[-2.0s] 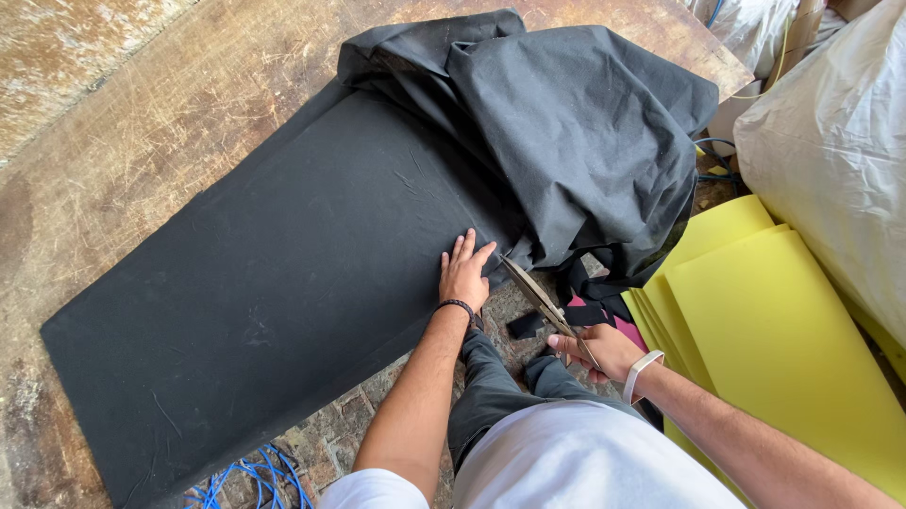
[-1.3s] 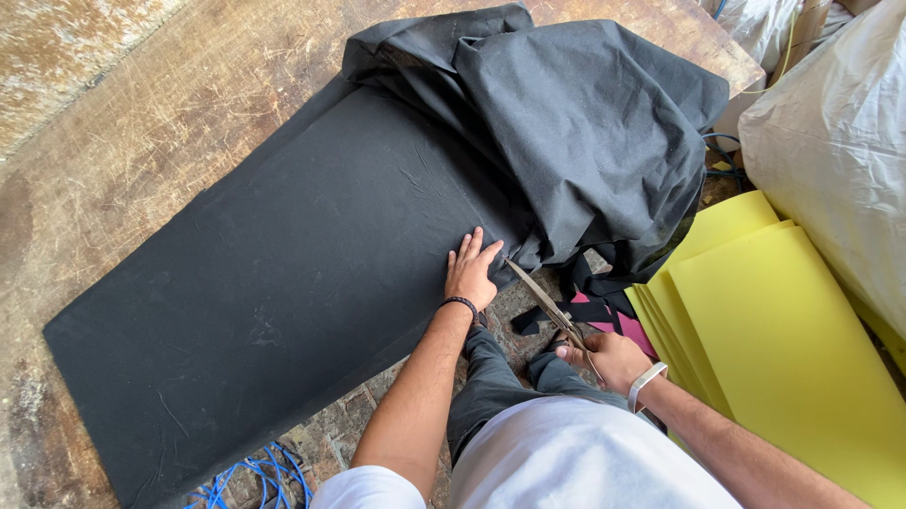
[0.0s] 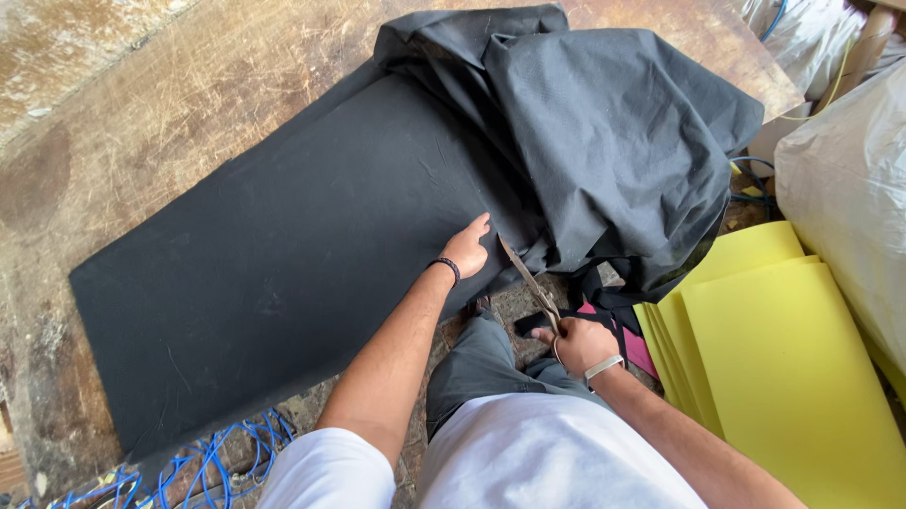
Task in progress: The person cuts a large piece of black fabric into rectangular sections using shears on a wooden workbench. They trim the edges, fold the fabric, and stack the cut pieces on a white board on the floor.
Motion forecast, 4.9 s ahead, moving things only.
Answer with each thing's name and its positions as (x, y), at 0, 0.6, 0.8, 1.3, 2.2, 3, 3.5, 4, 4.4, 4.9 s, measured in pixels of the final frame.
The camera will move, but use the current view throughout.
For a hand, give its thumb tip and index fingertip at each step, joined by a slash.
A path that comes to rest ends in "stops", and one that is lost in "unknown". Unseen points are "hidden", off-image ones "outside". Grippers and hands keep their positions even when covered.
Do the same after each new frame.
large metal shears: (541, 297) (526, 265) (524, 272) (507, 242) (434, 129) (445, 128) (432, 108) (515, 130) (607, 145) (560, 264)
large crumpled black fabric: (609, 141) (595, 131) (586, 134) (572, 125) (539, 94) (561, 101) (552, 97) (597, 123) (666, 141) (601, 185)
rectangular foam panel with black and grey faces: (290, 262) (290, 262) (290, 262) (290, 262) (290, 262) (290, 262) (290, 262) (290, 262) (295, 272) (299, 305)
left hand: (476, 252)/(488, 209) (538, 138)/(528, 130) (538, 137)/(526, 134) (522, 131)/(516, 135) (480, 120)/(502, 99) (415, 32)/(424, 21) (415, 41)/(417, 22) (398, 62)/(391, 45) (477, 226)/(463, 194) (509, 307)/(505, 331)
right hand: (533, 335)/(562, 347) (514, 298)/(539, 305) (511, 303)/(536, 307) (495, 272)/(524, 287) (443, 168)/(463, 169) (429, 157)/(460, 169) (418, 135)/(451, 141) (503, 149)/(529, 160) (599, 176)/(618, 194) (596, 285)/(623, 283)

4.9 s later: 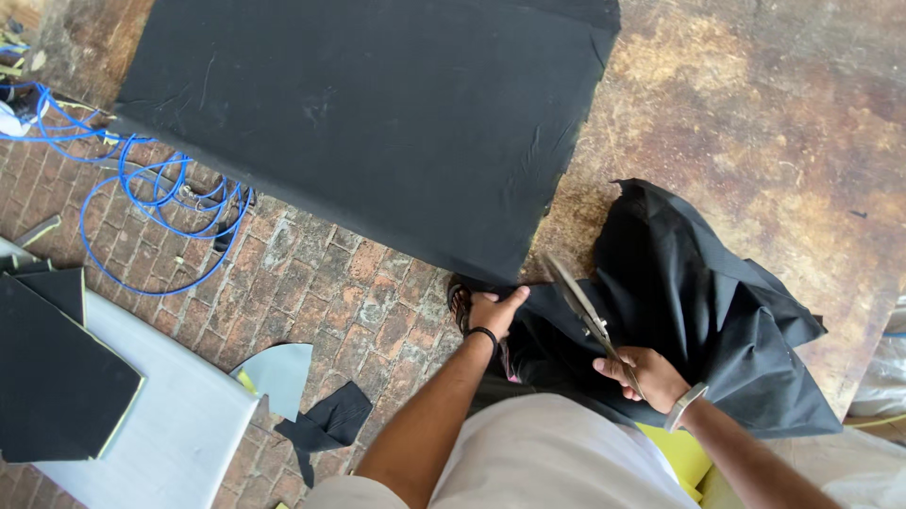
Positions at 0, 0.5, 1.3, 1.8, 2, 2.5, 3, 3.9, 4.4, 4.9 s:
large metal shears: (592, 320) (560, 325) (496, 299) (344, 232) (353, 229) (369, 217) (234, 182) (285, 162) (452, 183) (391, 227)
large crumpled black fabric: (701, 318) (679, 283) (704, 254) (638, 220) (612, 209) (369, 280) (220, 231) (216, 263) (404, 327) (404, 327)
rectangular foam panel with black and grey faces: (375, 106) (375, 106) (375, 106) (375, 106) (375, 106) (375, 106) (375, 106) (375, 106) (352, 101) (139, 36)
left hand: (521, 297)/(498, 305) (498, 324)/(495, 332) (517, 341)/(513, 349) (513, 370)/(511, 374) (453, 338)/(454, 338) (327, 227)/(324, 219) (309, 267)/(311, 262) (331, 252)/(325, 253) (306, 183)/(310, 179) (311, 170)/(282, 123)
right hand: (596, 364)/(614, 383) (582, 363)/(612, 363) (511, 325)/(539, 330) (352, 249)/(387, 255) (360, 248)/(388, 254) (381, 241)/(405, 250) (240, 195)/(272, 203) (296, 186)/(315, 196) (445, 213)/(459, 233) (377, 255)/(386, 276)

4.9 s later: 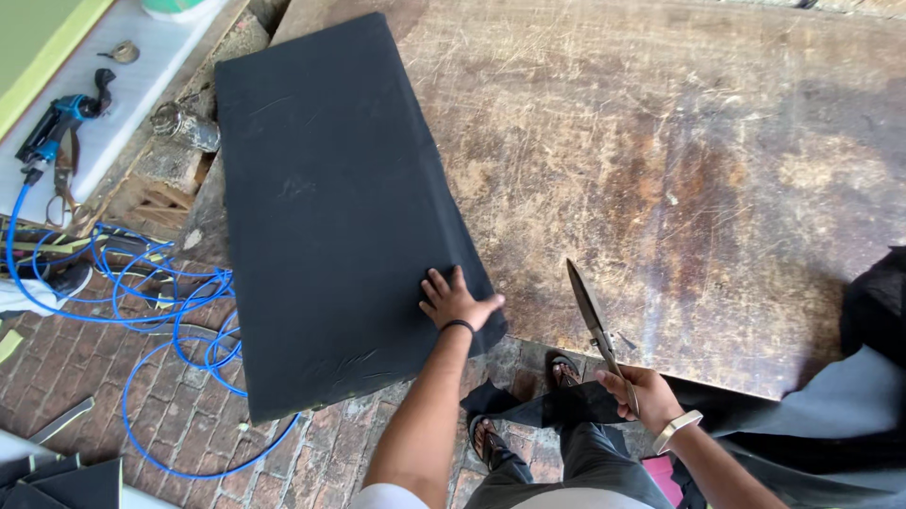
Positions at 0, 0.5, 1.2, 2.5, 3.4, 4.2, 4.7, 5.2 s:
large metal shears: (602, 339) (540, 332) (543, 328) (582, 354) (740, 431) (556, 415) (424, 375) (414, 366)
rectangular foam panel with black and grey faces: (340, 219) (350, 234) (411, 200) (448, 226) (441, 278) (429, 238) stops
narrow black fabric strip: hidden hidden hidden hidden (503, 406) (487, 418) (450, 409) (294, 365)
left hand: (498, 305)/(456, 270) (433, 392)/(452, 346) (415, 305)/(411, 310) (437, 333)/(432, 338) (625, 421)/(625, 431) (625, 456)/(618, 469) (590, 492)/outside (362, 375)/(342, 384)
right hand: (599, 372)/(609, 394) (545, 368)/(554, 384) (543, 359)/(556, 379) (587, 395)/(608, 404) (796, 463)/(799, 461) (579, 433)/(608, 430) (432, 397)/(462, 387) (429, 384)/(450, 377)

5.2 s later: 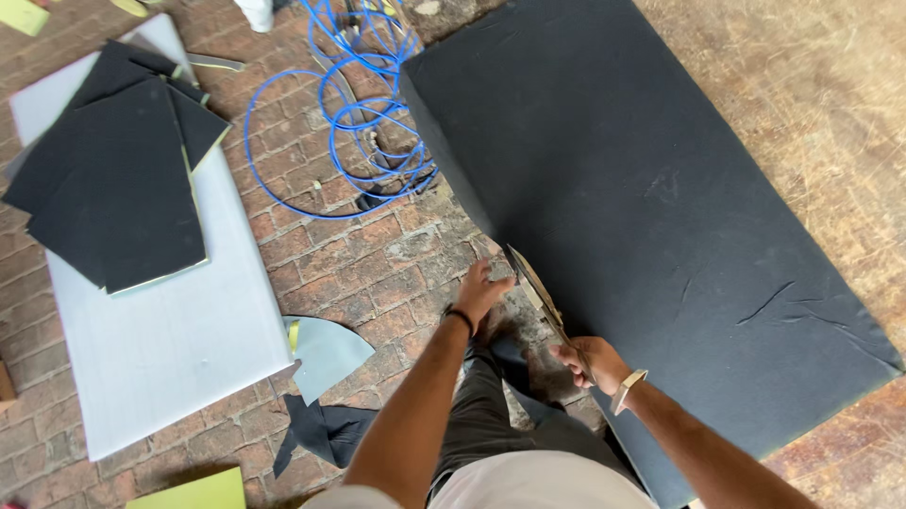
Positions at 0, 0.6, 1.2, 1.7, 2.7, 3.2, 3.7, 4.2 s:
large metal shears: (555, 322) (538, 317) (509, 246) (449, 102) (473, 23) (530, 24) outside outside
rectangular foam panel with black and grey faces: (651, 233) (651, 233) (651, 233) (651, 233) (651, 233) (651, 233) (651, 233) (623, 211)
narrow black fabric strip: (474, 212) (496, 264) (482, 246) (457, 217) (355, 252) (413, 201) (413, 201) hidden
left hand: (514, 282)/(485, 262) (515, 282)/(494, 266) (499, 269)/(487, 279) (481, 297)/(464, 303) (322, 191)/(314, 195) (396, 117)/(401, 118) (465, 76)/(468, 79) (511, 64)/(497, 81)
right hand: (552, 349)/(572, 364) (550, 359)/(563, 380) (516, 291)/(537, 313) (450, 139)/(470, 163) (475, 79)/(482, 105) (520, 85)/(515, 114) (671, 28)/(660, 47) (644, 36)/(672, 29)

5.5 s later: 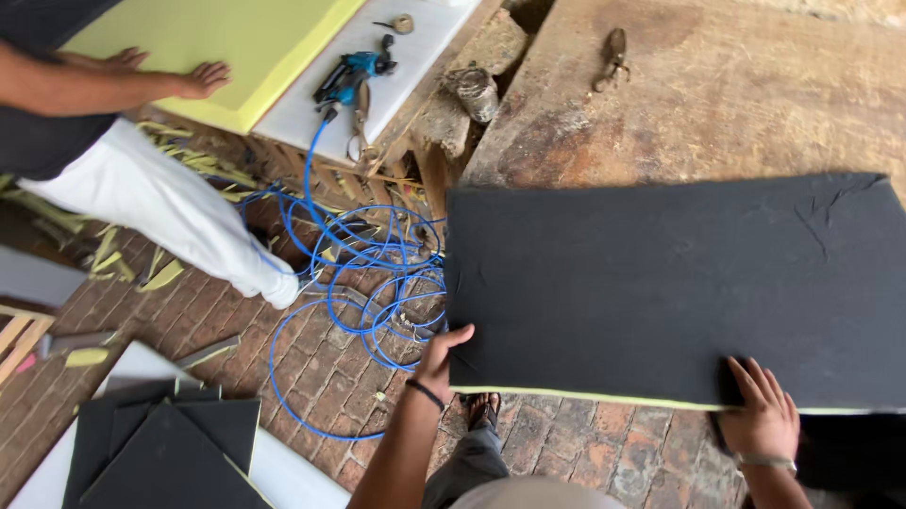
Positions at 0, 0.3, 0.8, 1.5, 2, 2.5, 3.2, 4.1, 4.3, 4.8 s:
rectangular foam panel with black and grey faces: (672, 290) (628, 320) (468, 378) outside (257, 492) outside outside outside stops
left hand: (470, 329)/(487, 330) (409, 409)/(424, 387) outside outside outside outside outside outside outside (363, 454)/(374, 458)
right hand: (727, 400)/(733, 358) (703, 417)/(709, 385) (549, 435)/(528, 415) (349, 496)/(355, 483) (280, 458)/(295, 458) (243, 485)/(249, 490) (169, 500)/outside (295, 470)/(299, 478) (263, 473)/(264, 492) (350, 427)/(332, 415)

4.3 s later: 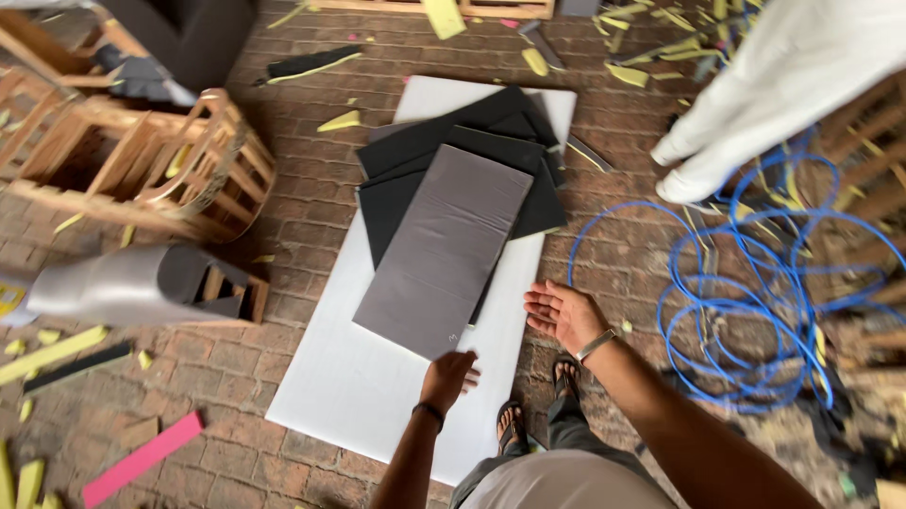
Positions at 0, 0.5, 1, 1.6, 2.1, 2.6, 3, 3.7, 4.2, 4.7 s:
left hand: (471, 355)/(474, 365) (640, 379)/(633, 388) outside outside outside outside outside outside outside unknown
right hand: (554, 282)/(534, 288) (698, 373)/(678, 340) outside outside outside outside outside outside outside outside

